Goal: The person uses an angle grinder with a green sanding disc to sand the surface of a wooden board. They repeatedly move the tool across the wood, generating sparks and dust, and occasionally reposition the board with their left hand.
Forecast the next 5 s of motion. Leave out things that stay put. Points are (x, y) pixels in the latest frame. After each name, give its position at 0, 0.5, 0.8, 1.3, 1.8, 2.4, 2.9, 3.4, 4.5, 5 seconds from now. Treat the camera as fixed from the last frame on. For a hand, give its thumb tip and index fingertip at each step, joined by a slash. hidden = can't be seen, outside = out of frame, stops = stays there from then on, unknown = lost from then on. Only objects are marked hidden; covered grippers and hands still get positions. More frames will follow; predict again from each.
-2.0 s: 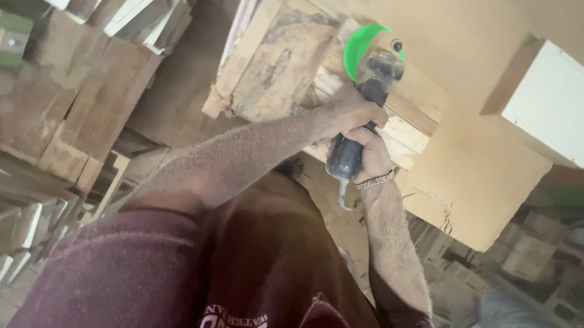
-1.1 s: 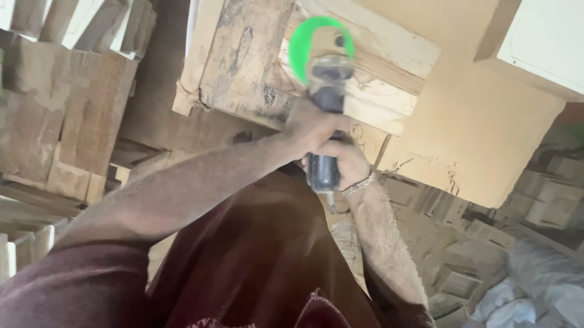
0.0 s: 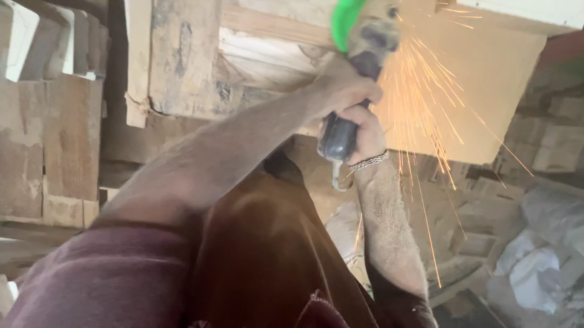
angle grinder with green disc: (360, 75) (345, 118) (329, 131) (438, 181) (489, 219) (494, 212) (484, 222) (492, 236) (513, 255) (516, 249)
pale wooden board with white face: (299, 44) (299, 44) (299, 44) (299, 44) (343, 69) (362, 15) outside outside outside hidden
yellowish wooden board with white face: (520, 13) (520, 13) (520, 13) (520, 13) (520, 13) (520, 13) (520, 13) (520, 13) (506, 36) (498, 61)
left hand: (378, 101)/(366, 95) (359, 145)/(345, 130) (349, 159)/(327, 130) (384, 181)/(373, 143) (295, 64)/(254, 47) (328, 1)/outside outside (364, 7)/outside (484, 32)/(480, 9) (376, 78)/(410, 33)
right hand: (344, 111)/(335, 103) (327, 162)/(317, 146) (321, 180)/(313, 165) (405, 212)/(397, 194) (460, 234)/(459, 211) (464, 228)/(464, 205) (458, 234)/(457, 210) (463, 242)/(467, 219) (481, 260)/(482, 241) (483, 256)/(483, 237)

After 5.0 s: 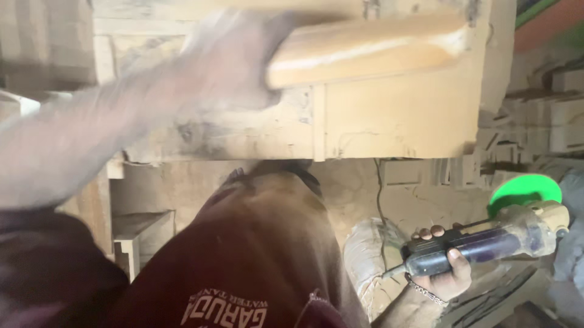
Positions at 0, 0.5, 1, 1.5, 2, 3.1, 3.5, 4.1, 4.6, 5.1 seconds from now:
angle grinder with green disc: (488, 241) (439, 235) (420, 242) (282, 142) (267, 137) (304, 135) (240, 128) (255, 128) (185, 100) (178, 89)
yellowish wooden board with white face: (365, 47) (234, 90) (250, 67) (190, 74) stops
left hand: (264, 89)/(288, 39) (220, 138)/(225, 101) (238, 106)/(189, 61) (268, 171)/(251, 136) (285, 159)/(276, 148) (313, 156)/(299, 135) (252, 146)/(235, 122) (261, 148)/(258, 131) (203, 109)/(205, 101) (193, 98)/(190, 89)
right hand: (452, 254)/(452, 232) (411, 255)/(412, 230) (386, 263)/(387, 237) (271, 186)/(272, 165) (256, 178)/(252, 169) (279, 172)/(274, 160) (234, 174)/(232, 166) (235, 160)/(234, 150) (182, 139)/(183, 129) (180, 125)/(182, 123)

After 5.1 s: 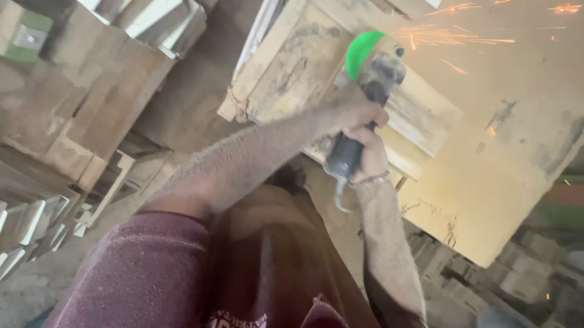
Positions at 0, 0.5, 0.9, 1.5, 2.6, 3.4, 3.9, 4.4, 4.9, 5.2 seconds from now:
angle grinder with green disc: (367, 102) (403, 152) (401, 157) (438, 171) (431, 192) (516, 245) (495, 207) (468, 183) (456, 118) (453, 111)
yellowish wooden board with white face: (401, 109) (401, 109) (401, 109) (401, 109) (401, 109) (438, 132) (429, 95) outside outside outside
left hand: (381, 119)/(372, 106) (409, 178)/(396, 147) (409, 184)/(398, 160) (445, 192)/(427, 168) (444, 217)/(422, 181) (389, 123)/(362, 94) (368, 84)/(345, 29) (369, 31)/outside (340, 151)/(353, 143) (348, 185)/(351, 160)
right hand: (349, 130)/(342, 126) (376, 180)/(370, 166) (372, 176)/(364, 166) (414, 189)/(403, 178) (409, 213)/(401, 198) (481, 257)/(481, 232) (462, 228)/(454, 207) (433, 206)/(440, 176) (417, 164)/(407, 139) (409, 161)/(404, 128)

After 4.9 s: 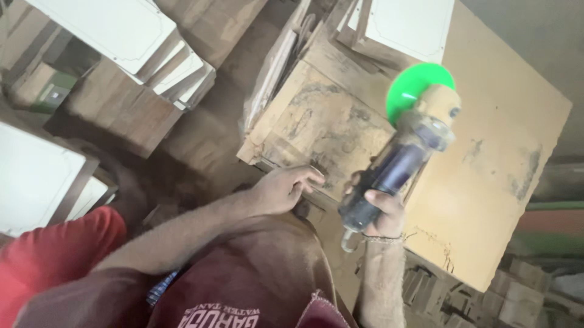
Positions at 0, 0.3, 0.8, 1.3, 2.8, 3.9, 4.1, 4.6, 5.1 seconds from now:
angle grinder with green disc: (400, 157) (392, 149) (399, 151) (415, 171) (420, 172) (471, 304) (469, 304) (453, 306) (447, 308)
left hand: (306, 186)/(318, 179) (312, 217)/(315, 194) (336, 230)/(335, 201) (336, 226)/(338, 205) (301, 121)/(300, 109) (561, 137)/(534, 131) (561, 139)/(540, 128) (556, 138)/(548, 118) (542, 140)/(543, 113)
right hand: (370, 197)/(362, 175) (360, 192)/(356, 164) (363, 192)/(355, 174) (372, 207)/(381, 174) (386, 200)/(386, 182) (438, 305)/(439, 290) (438, 304)/(434, 289) (426, 305)/(424, 289) (420, 307)/(417, 292)

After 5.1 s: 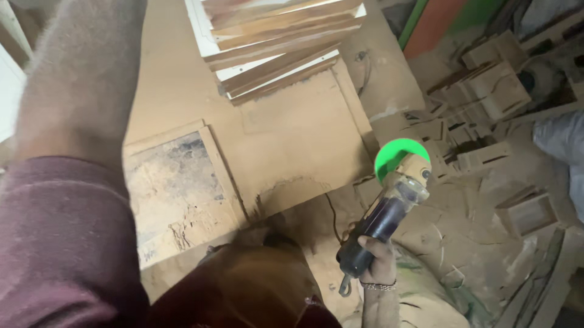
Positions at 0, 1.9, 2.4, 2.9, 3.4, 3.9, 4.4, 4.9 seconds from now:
angle grinder with green disc: (387, 211) (422, 178) (387, 203) (324, 211) (206, 201) (232, 193) (172, 217) (189, 213)
wooden board with reddish-brown strip: hidden (168, 146) (176, 163) (196, 145) stops
left hand: (264, 34)/(246, 10) (81, 151)/(85, 150) (152, 181)/(114, 171) (184, 188)/(151, 171) (216, 214)/(217, 204) (249, 208)/(248, 202) (194, 217)/(190, 205) (199, 227)/(193, 214)
right hand: (363, 240)/(358, 224) (403, 210)/(397, 190) (370, 237)/(367, 210) (313, 254)/(308, 233) (213, 245)/(210, 231) (232, 232)/(229, 222) (194, 251)/(191, 242) (201, 256)/(198, 246)

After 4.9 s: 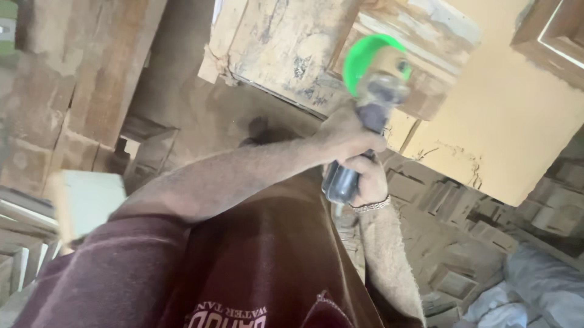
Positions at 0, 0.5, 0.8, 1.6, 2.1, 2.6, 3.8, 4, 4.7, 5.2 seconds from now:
angle grinder with green disc: (367, 118) (405, 146) (391, 132) (446, 109) (384, 120) (408, 152) (350, 90) (354, 80) (367, 75) (416, 111)
left hand: (375, 143)/(359, 119) (412, 172)/(404, 161) (408, 160)/(390, 131) (458, 133)/(446, 120) (407, 144)/(402, 130) (413, 186)/(394, 150) (375, 116)/(377, 98) (362, 106)/(359, 94) (381, 101)/(376, 88) (421, 135)/(413, 125)
right hand: (341, 163)/(333, 147) (381, 177)/(376, 160) (370, 169)/(361, 155) (427, 138)/(410, 134) (370, 165)/(363, 153) (377, 193)/(368, 177) (331, 133)/(327, 123) (326, 112)/(324, 101) (344, 115)/(340, 107) (386, 132)/(378, 121)

